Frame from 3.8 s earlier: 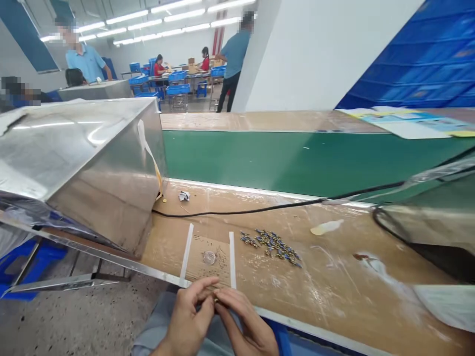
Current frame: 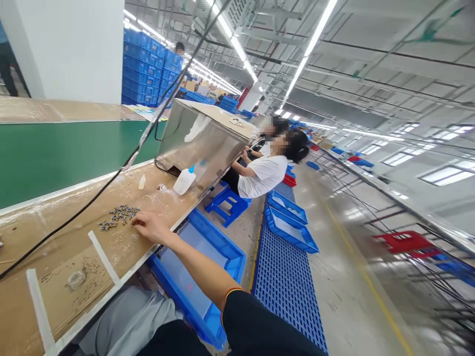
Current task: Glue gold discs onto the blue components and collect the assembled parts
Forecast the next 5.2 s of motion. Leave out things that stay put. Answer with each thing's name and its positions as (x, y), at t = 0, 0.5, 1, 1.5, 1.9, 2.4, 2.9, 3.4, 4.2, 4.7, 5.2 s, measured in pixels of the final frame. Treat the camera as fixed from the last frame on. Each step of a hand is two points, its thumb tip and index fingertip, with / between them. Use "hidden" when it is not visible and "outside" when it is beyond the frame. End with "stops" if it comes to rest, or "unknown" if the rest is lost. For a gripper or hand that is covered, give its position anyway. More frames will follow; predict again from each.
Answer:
small blue and gold component: hidden hidden hidden (81, 284) (81, 282) (80, 284) (81, 286) (80, 282) (82, 285) (77, 309) (83, 303)
right hand: (136, 227)/(131, 229) (125, 237)/(121, 236) (122, 247)/(120, 248) (90, 277)/(80, 284) (90, 277)/(82, 284) (89, 280)/(79, 287) (89, 279)/(80, 287) (86, 275)/(79, 281) (90, 279)/(79, 284) (86, 302)/(76, 308) (91, 297)/(83, 299)

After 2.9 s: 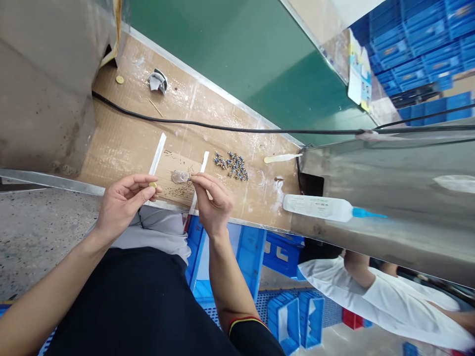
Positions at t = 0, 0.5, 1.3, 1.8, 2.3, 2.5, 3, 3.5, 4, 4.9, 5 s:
small blue and gold component: (189, 179) (191, 175) (201, 183) (191, 198) (195, 199) (194, 201) (174, 208) (171, 208) (172, 210) (176, 215) (175, 216)
small gold disc: (153, 185) (153, 184) (160, 191) (162, 197) (164, 200) (164, 201) (167, 205) (167, 207) (168, 208) (173, 210) (173, 212)
left hand: (158, 187)/(156, 180) (157, 186)/(156, 178) (164, 195)/(164, 183) (167, 199)/(167, 191) (166, 205)/(164, 205) (171, 203)/(173, 201) (171, 208)/(176, 197) (172, 211)/(180, 199) (168, 215)/(177, 194) (169, 216)/(182, 196) (169, 217)/(181, 198)
right hand: (197, 182)/(189, 179) (199, 176)/(191, 174) (206, 186)/(204, 183) (196, 200)/(195, 199) (199, 200)/(201, 198) (199, 201)/(200, 200) (182, 210)/(178, 210) (179, 210)/(174, 208) (180, 214)/(175, 212) (183, 221)/(181, 221) (181, 226)/(179, 225)

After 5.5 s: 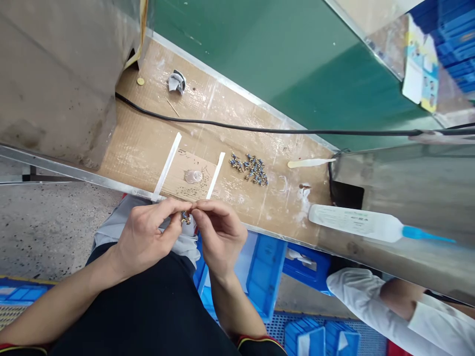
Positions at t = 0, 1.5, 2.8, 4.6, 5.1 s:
small blue and gold component: (186, 218) (240, 228) hidden hidden hidden
left hand: (178, 212)/(193, 207) (222, 236)/(209, 202) (203, 226)/(194, 204) unknown
right hand: (194, 210)/(197, 207) (241, 228)/(240, 226) (285, 206)/(275, 201) unknown

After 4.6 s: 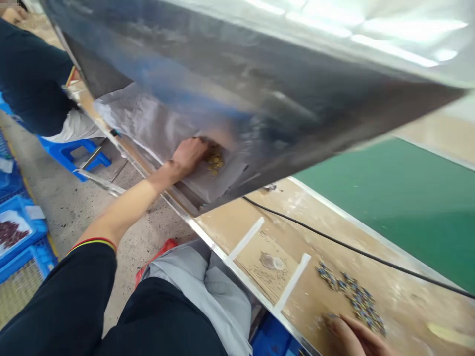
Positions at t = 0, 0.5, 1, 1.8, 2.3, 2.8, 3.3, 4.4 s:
small blue and gold component: hidden hidden hidden (300, 269) (292, 267) (293, 268) (297, 269) (296, 285)
small gold disc: hidden hidden hidden (261, 263) (261, 265) (260, 266) (261, 267) (270, 275)

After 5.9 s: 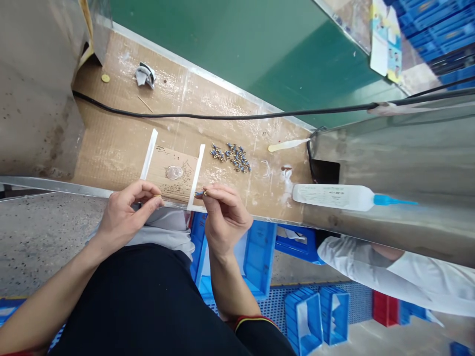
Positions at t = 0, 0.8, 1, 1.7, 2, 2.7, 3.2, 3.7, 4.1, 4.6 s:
small blue and gold component: (199, 195) (175, 201) (172, 204) (174, 204) (172, 206) (171, 210) (187, 217) (201, 215) (242, 219) (218, 210)
small gold disc: hidden (168, 201) (167, 203) (169, 205) (169, 204) (171, 206) (186, 213) hidden hidden hidden
left hand: (163, 198)/(160, 198) (171, 205)/(172, 195) (170, 206)/(170, 197) (171, 207)/(177, 198) (169, 205)/(177, 198) (165, 206)/(173, 201) (178, 211)/(188, 207) (206, 213)/(201, 199) (218, 224)/(206, 204) (205, 221)/(193, 202)
right hand: (206, 195)/(205, 194) (181, 204)/(179, 204) (180, 205)/(175, 206) (181, 205)/(176, 204) (179, 207)/(174, 206) (180, 216)/(179, 211) (189, 208)/(190, 209) (201, 215)/(202, 212) (241, 218)/(238, 214) (220, 208)/(219, 210)

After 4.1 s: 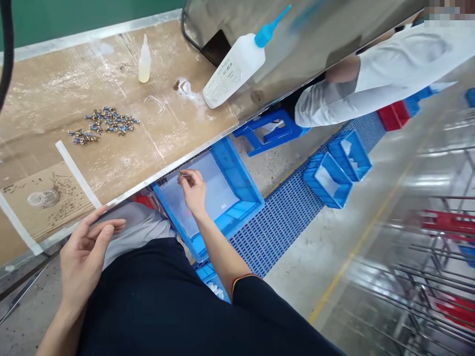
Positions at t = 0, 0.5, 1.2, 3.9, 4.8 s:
small blue and gold component: (180, 177) (171, 180) hidden hidden hidden
left hand: (114, 224)/(108, 207) (102, 230)/(98, 215) (88, 233)/(88, 218) outside outside/(2, 258)
right hand: (177, 179)/(176, 176) (170, 178)/(173, 179) (188, 164)/(187, 168) (111, 165)/(111, 164) (90, 128)/(97, 128)

